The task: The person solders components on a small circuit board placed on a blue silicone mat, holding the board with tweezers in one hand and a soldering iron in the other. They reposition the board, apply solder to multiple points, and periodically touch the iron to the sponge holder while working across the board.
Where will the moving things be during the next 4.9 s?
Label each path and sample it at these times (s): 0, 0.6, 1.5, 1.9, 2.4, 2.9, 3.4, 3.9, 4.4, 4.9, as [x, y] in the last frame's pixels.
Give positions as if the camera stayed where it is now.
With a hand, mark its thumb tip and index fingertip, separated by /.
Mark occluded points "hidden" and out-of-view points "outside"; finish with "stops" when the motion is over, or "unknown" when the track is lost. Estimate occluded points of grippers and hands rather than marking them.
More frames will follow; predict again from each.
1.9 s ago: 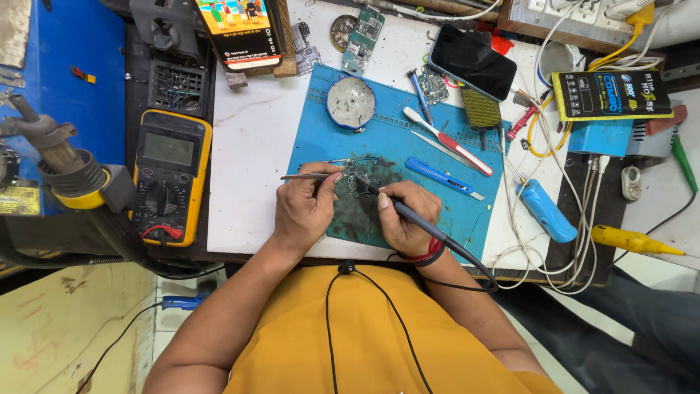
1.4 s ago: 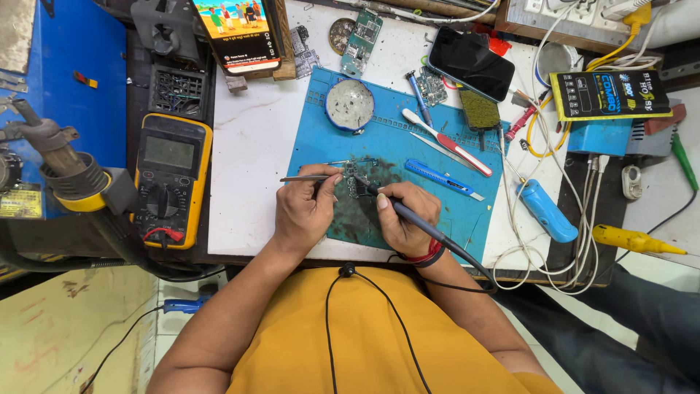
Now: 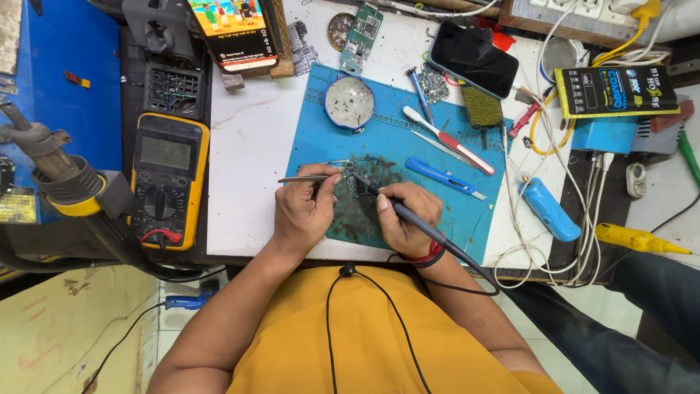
grey-handled soldering iron: [415, 219] [416, 219] [420, 211] [380, 196] [393, 202] [425, 220] stops
metal tweezers: [311, 178] [310, 178] [292, 168] [280, 160] [305, 165] [320, 172] stops
left hand: [338, 175]/[335, 171] [339, 176]/[335, 172] [147, 109]/[126, 81] [317, 154]/[312, 145] [334, 165]/[331, 158] [346, 172]/[343, 168] stops
right hand: [382, 194]/[384, 192] [383, 193]/[387, 191] [384, 187]/[387, 182] [368, 196]/[374, 165] [368, 195]/[385, 168] [392, 195]/[395, 194] stops

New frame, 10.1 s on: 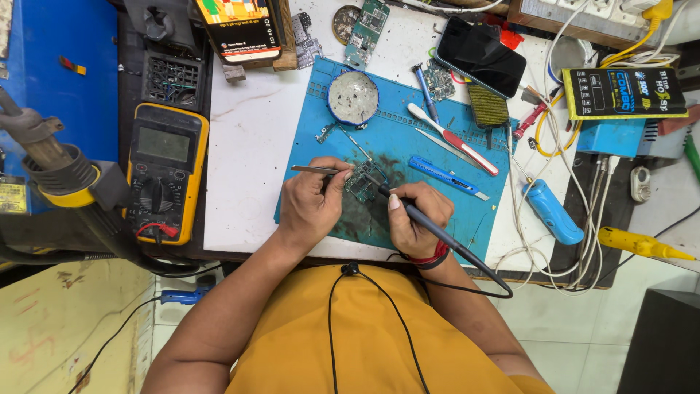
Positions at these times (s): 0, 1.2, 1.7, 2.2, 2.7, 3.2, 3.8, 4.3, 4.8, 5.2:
grey-handled soldering iron: [425, 220] [427, 221] [425, 217] [385, 192] [410, 192] [417, 222] [416, 224] [418, 225] [418, 225] [451, 182]
metal tweezers: [322, 170] [322, 169] [322, 167] [307, 159] [304, 162] [316, 167] [320, 169] [320, 169] [320, 168] [315, 166]
left hand: [348, 170]/[344, 167] [348, 169]/[344, 166] [349, 168]/[346, 164] [338, 160]/[334, 152] [336, 161]/[332, 155] [343, 167]/[341, 162] stops
right hand: [395, 193]/[397, 193] [396, 194]/[398, 194] [399, 191]/[401, 187] [359, 192]/[374, 158] [390, 173]/[405, 147] [392, 196]/[394, 195] [389, 196]/[391, 197] [389, 196]/[392, 197] [390, 195]/[392, 195] [439, 168]/[440, 153]

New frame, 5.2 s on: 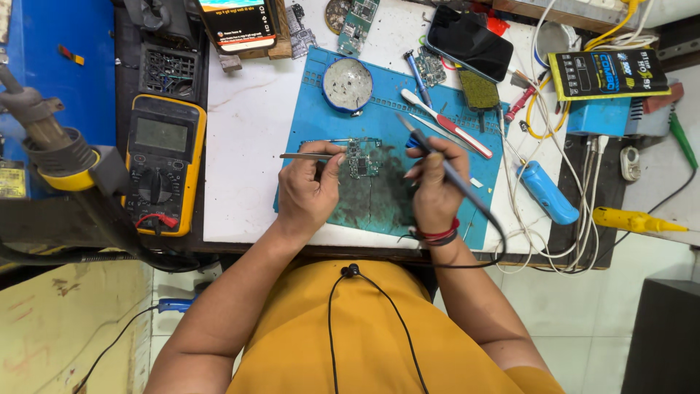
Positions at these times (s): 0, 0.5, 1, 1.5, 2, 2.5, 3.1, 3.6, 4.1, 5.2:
grey-handled soldering iron: [446, 167] [481, 159] [399, 180] [391, 173] [389, 174] [393, 178] [401, 176] [423, 185] [415, 198] [448, 163]
metal tweezers: [312, 156] [307, 157] [300, 198] [303, 105] [308, 104] [305, 99] [304, 98] [287, 114] [313, 152] [311, 145]
left hand: [342, 155]/[337, 150] [340, 154]/[334, 147] [327, 186]/[321, 172] [329, 103]/[325, 93] [335, 99]/[333, 92] [335, 96]/[331, 90] [334, 95]/[331, 90] [326, 112]/[324, 105] [342, 150]/[339, 146] [340, 143]/[336, 140]
right hand: [435, 154]/[435, 140] [459, 137]/[460, 129] [371, 175]/[388, 151] [361, 172]/[377, 142] [363, 172]/[379, 144] [368, 168]/[381, 145] [379, 167]/[400, 141] [396, 163]/[406, 150] [388, 174]/[389, 170] [428, 149]/[422, 136]

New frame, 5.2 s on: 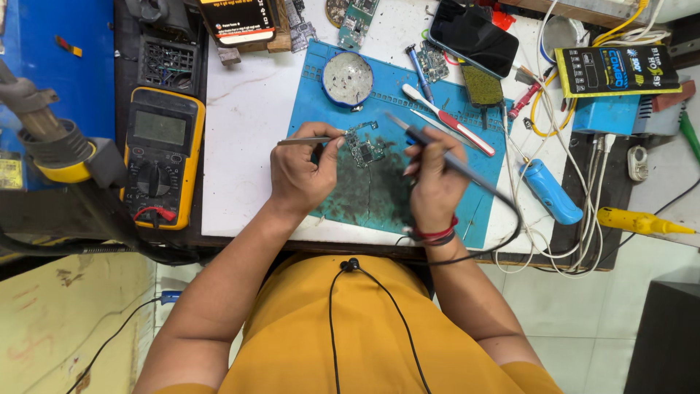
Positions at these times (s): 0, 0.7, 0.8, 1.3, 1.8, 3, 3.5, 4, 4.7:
grey-handled soldering iron: [450, 160] [420, 192] [420, 192] [417, 193] stops
right hand: [429, 145]/[423, 132] [389, 166]/[392, 167] [388, 166]/[391, 167] stops

